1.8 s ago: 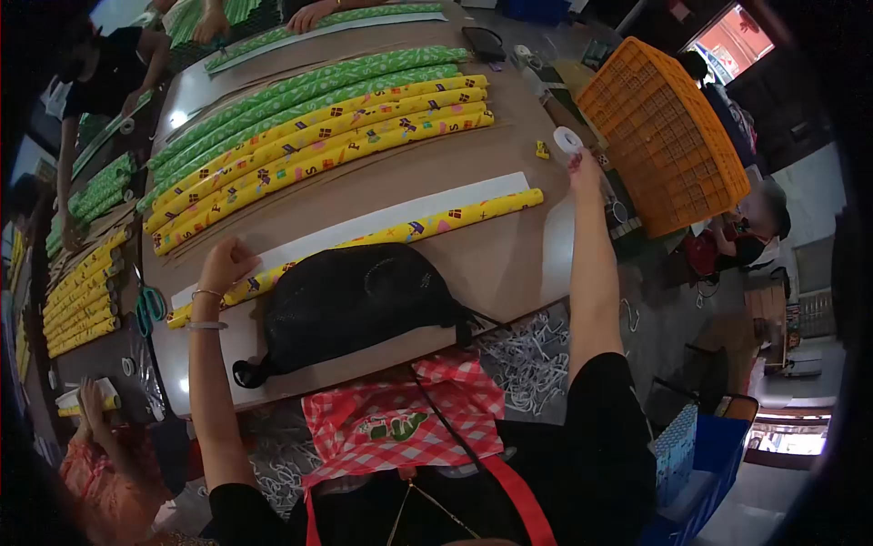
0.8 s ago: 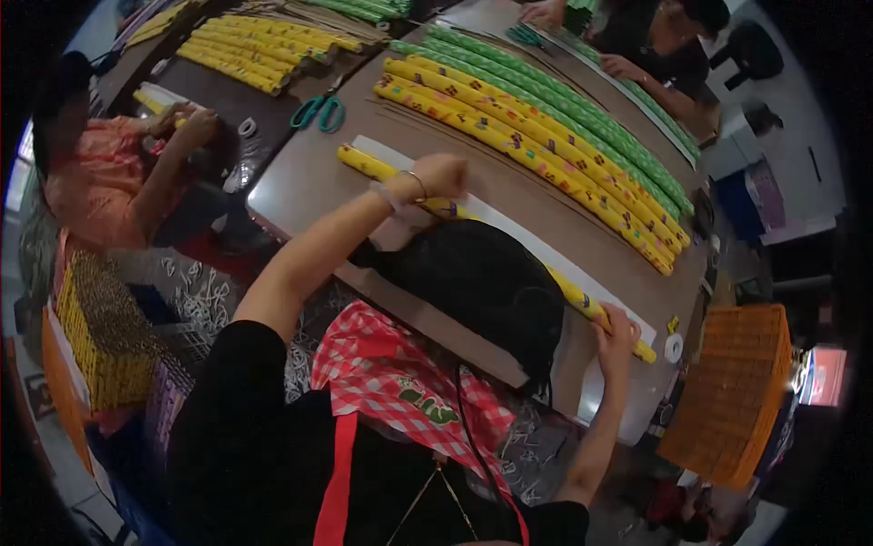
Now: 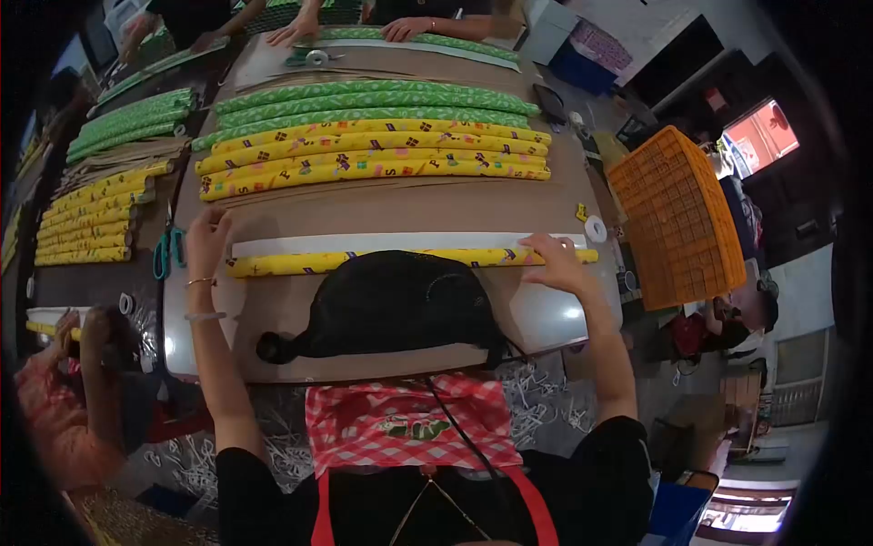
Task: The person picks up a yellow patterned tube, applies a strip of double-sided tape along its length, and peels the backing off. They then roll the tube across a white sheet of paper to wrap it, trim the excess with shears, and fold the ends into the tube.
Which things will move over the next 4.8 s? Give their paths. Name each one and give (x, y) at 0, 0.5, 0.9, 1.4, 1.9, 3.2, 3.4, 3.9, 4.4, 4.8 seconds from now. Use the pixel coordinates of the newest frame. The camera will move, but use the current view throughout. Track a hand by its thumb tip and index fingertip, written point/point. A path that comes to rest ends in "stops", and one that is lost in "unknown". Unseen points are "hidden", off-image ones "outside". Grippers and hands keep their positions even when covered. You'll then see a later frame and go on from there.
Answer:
yellow patterned wrapping paper tube: (409, 251) (395, 246) (366, 255) stops
left hand: (229, 211)/(223, 210) (219, 234)/(217, 231) (226, 239)/(225, 236) (228, 253)/(230, 250) stops
right hand: (527, 277)/(525, 245) (297, 235)/(298, 228) (238, 250)/(241, 240) (245, 246)/(243, 237) (246, 242)/(244, 239) (236, 249)/(241, 240) stops

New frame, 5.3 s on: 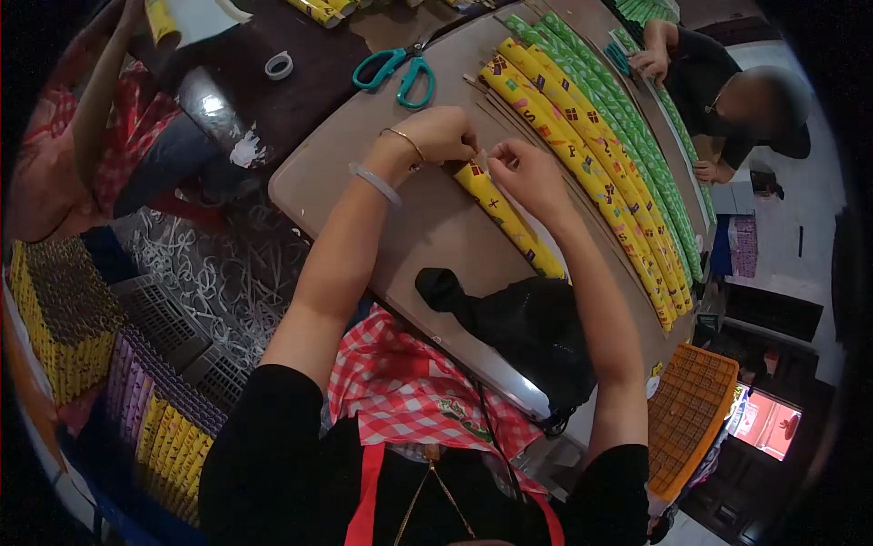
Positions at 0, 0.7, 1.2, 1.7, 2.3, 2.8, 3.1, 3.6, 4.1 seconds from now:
white tape backing strip: hidden hidden (497, 163) (469, 147) (537, 227) (606, 334) (610, 336) (579, 350) (579, 350)
left hand: (468, 156)/(465, 152) (467, 156)/(467, 153) (471, 155)/(467, 152) (473, 156)/(467, 155) (474, 156)/(467, 157) (473, 149)/(464, 148) (473, 149)/(465, 145) (442, 200)/(436, 175) (484, 257)/(497, 247)
right hand: (492, 161)/(496, 161) (483, 161)/(489, 158) (503, 168)/(509, 169) (482, 150)/(499, 162) (588, 261)/(590, 261) (649, 398)/(649, 399) (653, 417)/(655, 414) (594, 442)/(599, 440) (619, 405)/(630, 398)

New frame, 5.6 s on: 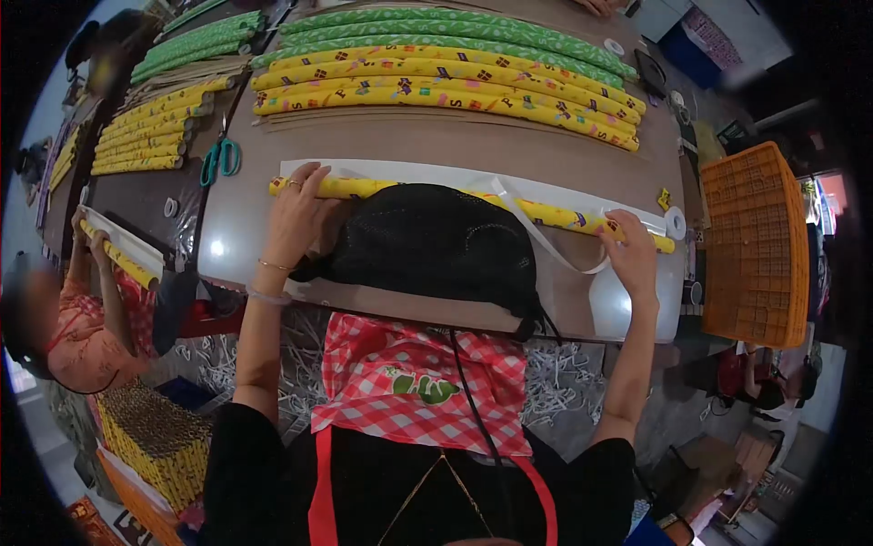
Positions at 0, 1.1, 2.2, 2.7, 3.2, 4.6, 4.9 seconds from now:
yellow patterned wrapping paper tube: (477, 195) (403, 192) stops
thin brown paper strip: hidden hidden (486, 127) (450, 184) (424, 173) (423, 182) (416, 187)
left hand: (332, 199)/(329, 172) (330, 114)/(326, 113) (322, 124)/(329, 116) (363, 182)/(367, 169) (279, 189)/(287, 175) (301, 177)/(323, 172) (297, 208)/(301, 192)
right hand: (605, 236)/(611, 216) (568, 252)/(567, 241) (450, 118)/(450, 93) (415, 179)/(419, 170) (431, 177)/(435, 173) (441, 183)/(447, 179) (432, 187)/(436, 183)

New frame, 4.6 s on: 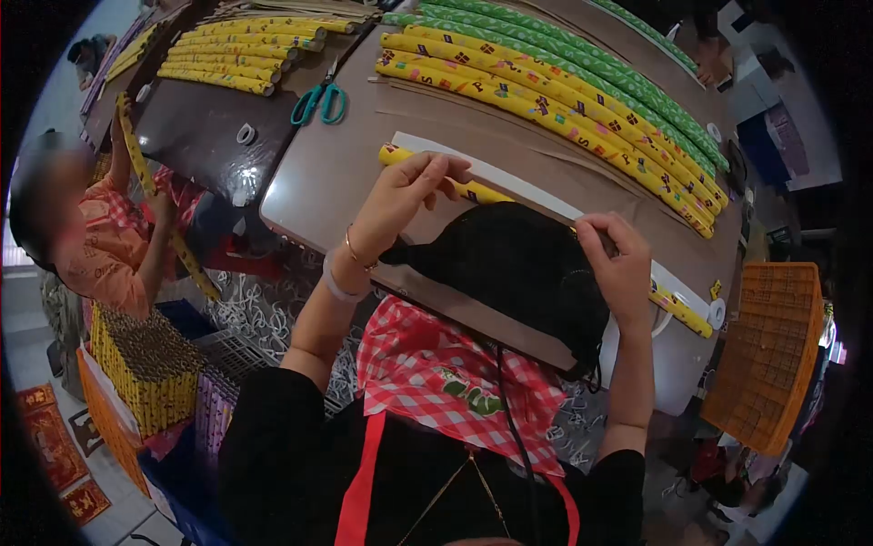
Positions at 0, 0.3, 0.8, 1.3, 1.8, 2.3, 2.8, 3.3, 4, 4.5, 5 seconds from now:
thin brown paper strip: (569, 220) (562, 223) (520, 186) (508, 174) (515, 175) (509, 175) (506, 174) (506, 175) (507, 175) (505, 177) (535, 185)
left hand: (449, 164)/(466, 166) (436, 195)/(441, 179) (386, 134)/(372, 123) (388, 131)/(372, 122) (384, 138)/(383, 134) stops
right hand: (583, 227)/(586, 224) (572, 227)/(574, 223) (534, 201)/(526, 187) (524, 187)/(515, 171) (532, 190)/(523, 177) (525, 185)/(518, 175) (523, 185)/(516, 176) (523, 185)/(516, 176) (523, 185)/(515, 175) (523, 188)/(515, 177) (560, 196)/(556, 188)

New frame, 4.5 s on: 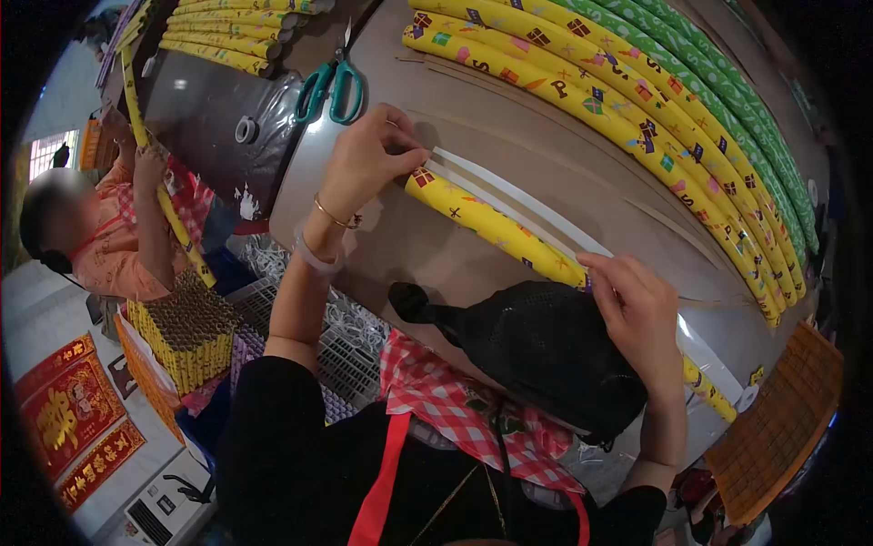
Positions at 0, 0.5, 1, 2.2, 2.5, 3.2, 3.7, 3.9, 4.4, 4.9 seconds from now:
thin brown paper strip: (577, 253) (613, 276) (644, 297) (639, 286) (637, 284) (627, 282) (632, 277) (635, 287) stops
left hand: (424, 153)/(408, 131) (424, 152)/(409, 133) (426, 151)/(411, 132) (424, 151)/(410, 133) (421, 151)/(406, 132) (415, 147)/(393, 119) (532, 210)/(533, 193) (601, 250)/(600, 237) (584, 241)/(583, 219) (513, 192)/(496, 158)
right hand: (595, 278)/(589, 261) (638, 298)/(637, 286) (662, 313)/(663, 303) (649, 294)/(653, 289) (650, 294)/(652, 288) stops

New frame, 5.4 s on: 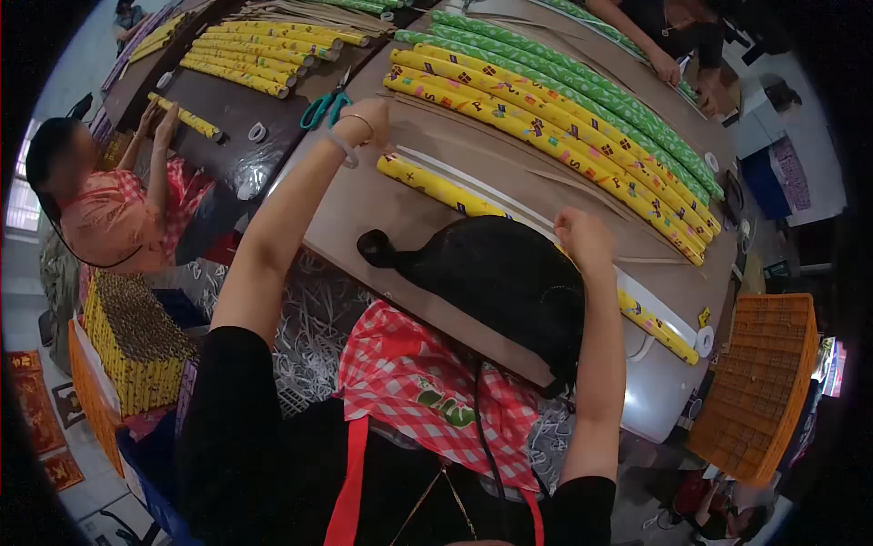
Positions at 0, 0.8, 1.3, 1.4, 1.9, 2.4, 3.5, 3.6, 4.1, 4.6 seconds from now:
white tape backing strip: (641, 349) (641, 349) (641, 349) (641, 349) (641, 349) (641, 349) (634, 281) (635, 280) (626, 273) (620, 252)
thin brown paper strip: (555, 231) (555, 232) (559, 230) (558, 229) (564, 225) (567, 234) (573, 244) stops
left hand: (379, 148)/(377, 130) (535, 213)/(535, 200) (554, 209)/(546, 201) (551, 211)/(543, 202) (556, 218)/(547, 201) (544, 224)/(542, 210) stops
right hand: (559, 230)/(559, 229) (563, 226)/(561, 229) (566, 223)/(564, 221) (565, 222)/(562, 222) (566, 226)/(566, 220) (591, 212)/(597, 224) (613, 256)/(613, 248) (619, 259)/(620, 252) (648, 275)/(649, 270) (651, 259)/(648, 251)

